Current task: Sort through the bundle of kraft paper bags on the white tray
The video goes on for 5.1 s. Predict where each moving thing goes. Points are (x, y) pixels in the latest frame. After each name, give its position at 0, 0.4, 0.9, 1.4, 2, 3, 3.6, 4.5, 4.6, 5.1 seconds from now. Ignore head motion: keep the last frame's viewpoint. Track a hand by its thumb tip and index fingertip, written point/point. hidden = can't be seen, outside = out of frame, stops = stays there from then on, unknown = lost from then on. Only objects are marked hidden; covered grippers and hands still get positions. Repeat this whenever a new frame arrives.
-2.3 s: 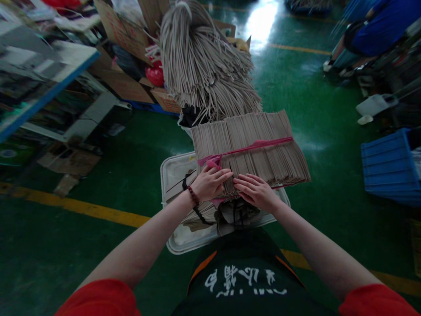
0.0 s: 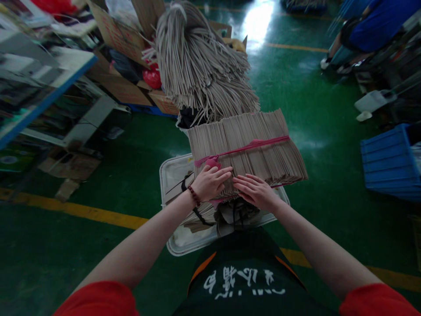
left hand: (223, 183)/(232, 175) (224, 182)/(234, 172) (226, 182)/(235, 172) (226, 181)/(235, 172) (226, 181)/(234, 172) (227, 181)/(235, 172) (227, 180)/(239, 170) (229, 179)/(237, 171) (229, 179)/(237, 171) (230, 178)/(240, 169)
right hand: (242, 194)/(233, 185) (248, 191)/(237, 184) (248, 190)/(237, 183) (249, 189)/(238, 183) (249, 186)/(238, 178) (249, 187)/(238, 179) (250, 187)/(239, 178) (250, 187)/(239, 178) (251, 187)/(239, 178) (255, 184)/(242, 177)

